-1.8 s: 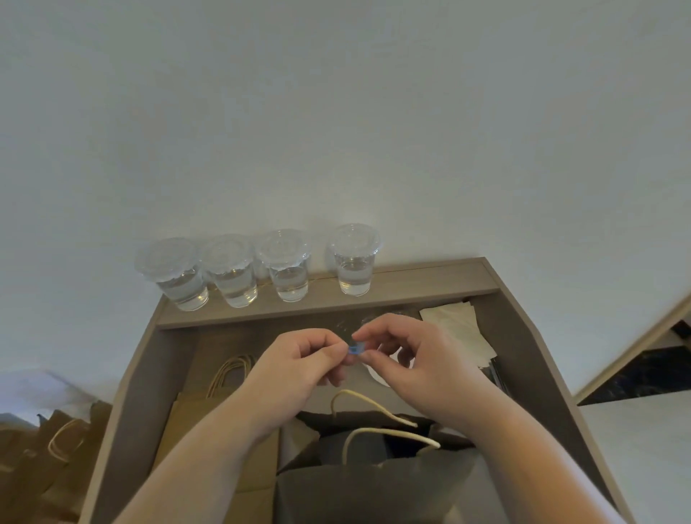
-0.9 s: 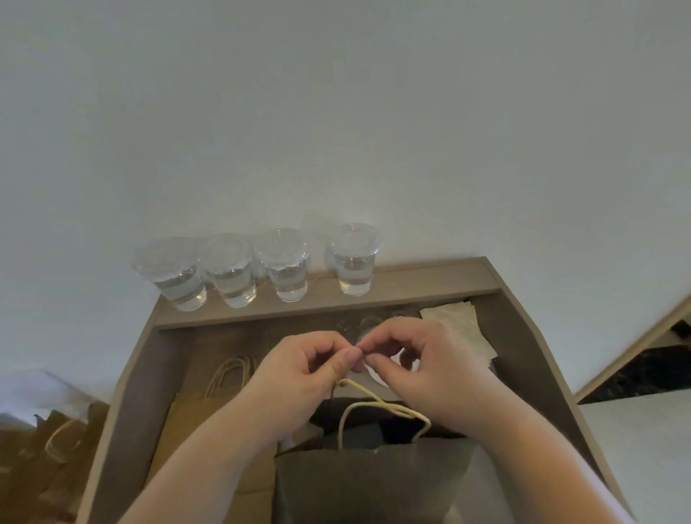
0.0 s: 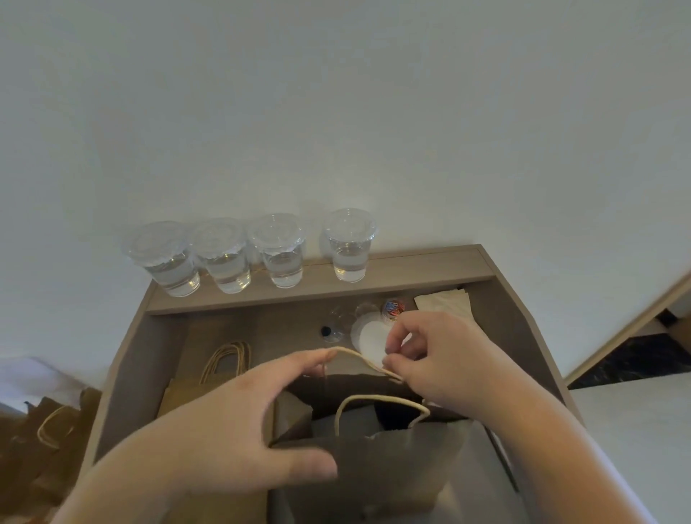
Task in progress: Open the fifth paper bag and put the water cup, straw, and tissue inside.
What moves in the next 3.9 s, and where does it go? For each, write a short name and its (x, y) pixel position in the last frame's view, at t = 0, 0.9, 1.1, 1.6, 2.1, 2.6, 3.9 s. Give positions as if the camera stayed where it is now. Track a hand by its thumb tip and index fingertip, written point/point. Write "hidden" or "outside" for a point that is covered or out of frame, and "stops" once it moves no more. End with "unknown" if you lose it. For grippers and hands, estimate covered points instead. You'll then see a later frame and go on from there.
brown paper bag: (367, 454) (362, 472) (362, 473) (356, 469) (354, 465) (363, 446) hidden
left hand: (332, 471)/(340, 354) (366, 399)/(360, 398) (364, 398)/(361, 396) (359, 399)/(366, 395) (322, 444)/(332, 363) (308, 390)/(320, 375) unknown
right hand: (383, 359)/(388, 358) (365, 395)/(364, 401) (363, 395)/(360, 402) (356, 387)/(366, 394) (355, 399)/(360, 402) (421, 404)/(410, 390) unknown

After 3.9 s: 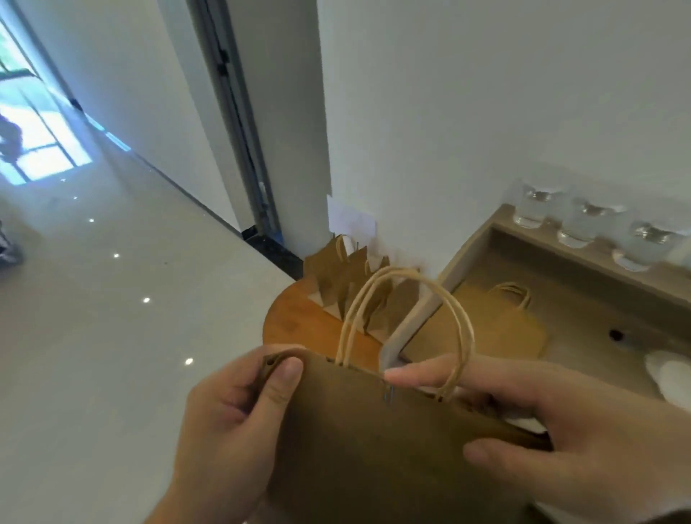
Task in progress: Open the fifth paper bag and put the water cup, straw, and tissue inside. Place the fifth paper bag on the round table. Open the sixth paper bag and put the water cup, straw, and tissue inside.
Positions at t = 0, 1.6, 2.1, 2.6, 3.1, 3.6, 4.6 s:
brown paper bag: (383, 454) (279, 290) (279, 277) (289, 287) stops
brown paper bag: (480, 333) (480, 333) (480, 333) (480, 333) (480, 333) (480, 333) (521, 319)
left hand: (298, 366)/(318, 353) (236, 216)/(244, 217) (269, 238)/(278, 233) (291, 237)/(301, 230) (348, 282)/(361, 258) (438, 328)/(462, 313) (540, 366)/(555, 361)
right hand: (455, 437)/(389, 362) (277, 276)/(275, 281) (273, 271)/(287, 278) (290, 267)/(314, 267) (413, 321)/(440, 315) (468, 396)/(490, 392) (585, 335)/(561, 363)

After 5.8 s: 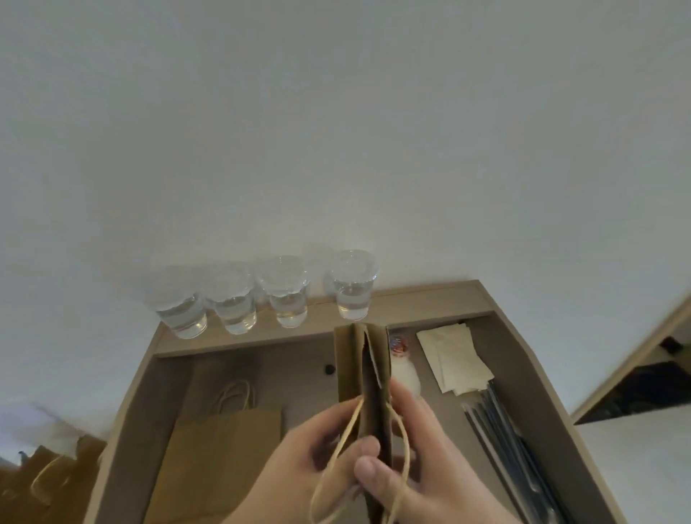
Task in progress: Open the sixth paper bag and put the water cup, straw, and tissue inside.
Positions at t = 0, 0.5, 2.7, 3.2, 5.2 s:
brown paper bag: (365, 405) (381, 423) (345, 510) (374, 483) (357, 485)
lidded clear water cup: (354, 284) (354, 284) (338, 421) (342, 481) (348, 486)
left hand: (375, 446)/(380, 410) (329, 435)/(343, 398) (304, 457)/(302, 491) (287, 455)/(292, 472) (312, 444)/(309, 404)
right hand: (347, 459)/(368, 367) (413, 431)/(398, 400) (323, 405)/(308, 352) outside/(326, 431) (349, 488)/(345, 482)

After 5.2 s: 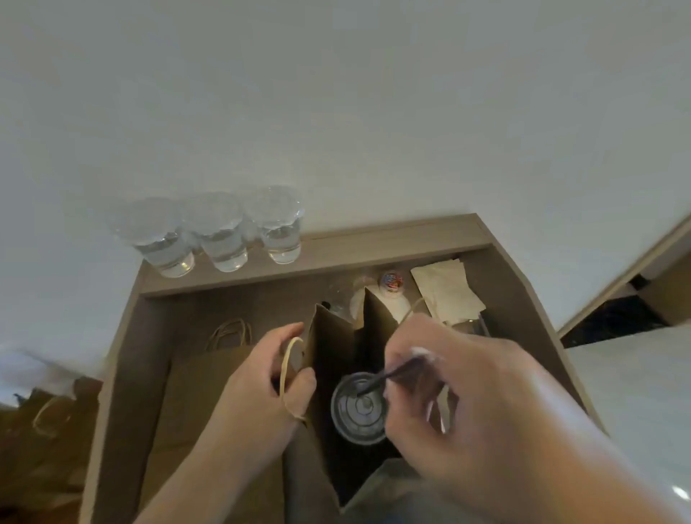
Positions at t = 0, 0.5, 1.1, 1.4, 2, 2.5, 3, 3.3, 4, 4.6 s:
brown paper bag: (362, 405) (368, 406) (374, 399) (364, 383) (366, 391) (369, 396) (387, 371) (398, 366) stops
lidded clear water cup: (362, 408) (362, 408) (362, 408) (362, 408) (359, 408) (357, 407) (378, 383) stops
wrapped black straw: (391, 375) (335, 420) (335, 420) (365, 413) (332, 417) hidden hidden hidden hidden hidden
left hand: (318, 370)/(312, 333) (302, 368)/(306, 324) (315, 351)/(305, 295) (317, 370)/(312, 311) (307, 370)/(308, 319) (304, 353)/(298, 301) (333, 402)/(327, 318) (325, 328)/(335, 329) (320, 362)/(326, 297) (325, 364)/(344, 294)
right hand: (369, 402)/(367, 396) (399, 419)/(447, 352) (435, 401)/(450, 401) (333, 419)/(321, 408) (341, 377)/(327, 451) (411, 417)/(449, 400) (419, 293)/(423, 305) (436, 283)/(432, 290) (424, 287)/(441, 279) (437, 296)/(444, 281)

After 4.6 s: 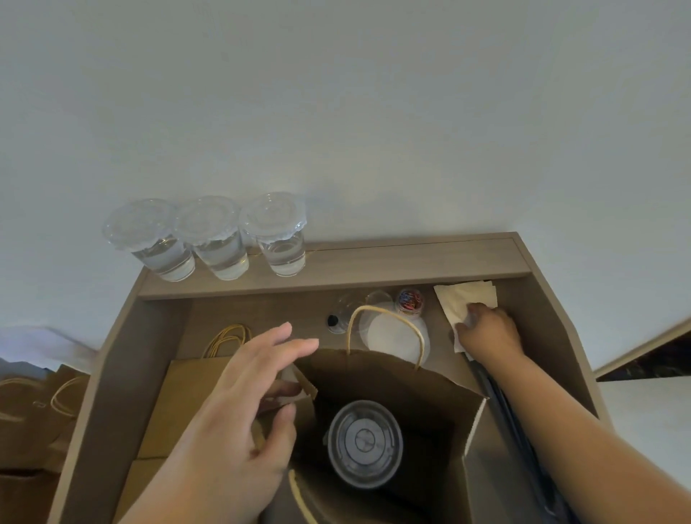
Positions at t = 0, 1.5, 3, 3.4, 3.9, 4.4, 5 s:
brown paper bag: (383, 443) (360, 477) (375, 435) (372, 451) (374, 456) (380, 457) (361, 473)
folded paper tissue: (466, 310) (362, 447) (372, 451) (372, 451) (372, 451) (384, 440) hidden
left hand: (294, 420)/(319, 346) (296, 424)/(315, 344) (289, 427)/(301, 363) (303, 432)/(295, 355) outside/(282, 360) (331, 503)/(313, 406) (315, 445)/(320, 425)
right hand: (459, 324)/(470, 306) (377, 402)/(369, 339) (415, 305)/(408, 307) (416, 304)/(414, 304) (466, 440)/(460, 437) (474, 505)/(451, 448) (420, 440)/(414, 396)

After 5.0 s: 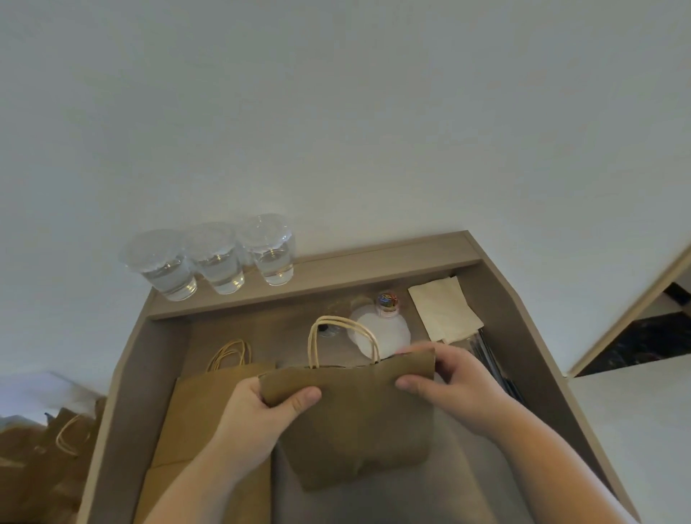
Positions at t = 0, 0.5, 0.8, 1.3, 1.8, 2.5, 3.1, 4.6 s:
brown paper bag: (354, 416) (352, 411) (355, 409) (363, 407) (335, 391) (335, 391) (335, 391) (339, 421)
red paper clip: hidden (450, 406) (450, 406) (416, 397) (359, 382) (336, 377) (378, 324) hidden
left hand: (314, 395)/(317, 382) (309, 376)/(310, 370) (310, 378)/(312, 373) (335, 393)/(331, 369) (347, 387)/(343, 359) (324, 371)/(321, 376) (331, 377)/(293, 324) (315, 384)/(317, 384)
right hand: (397, 381)/(391, 352) (447, 340)/(437, 347) (447, 398)/(453, 396) (440, 402)/(443, 403) (365, 387)/(363, 378) (333, 370)/(334, 358) (378, 324)/(377, 323) (332, 362)/(335, 372)

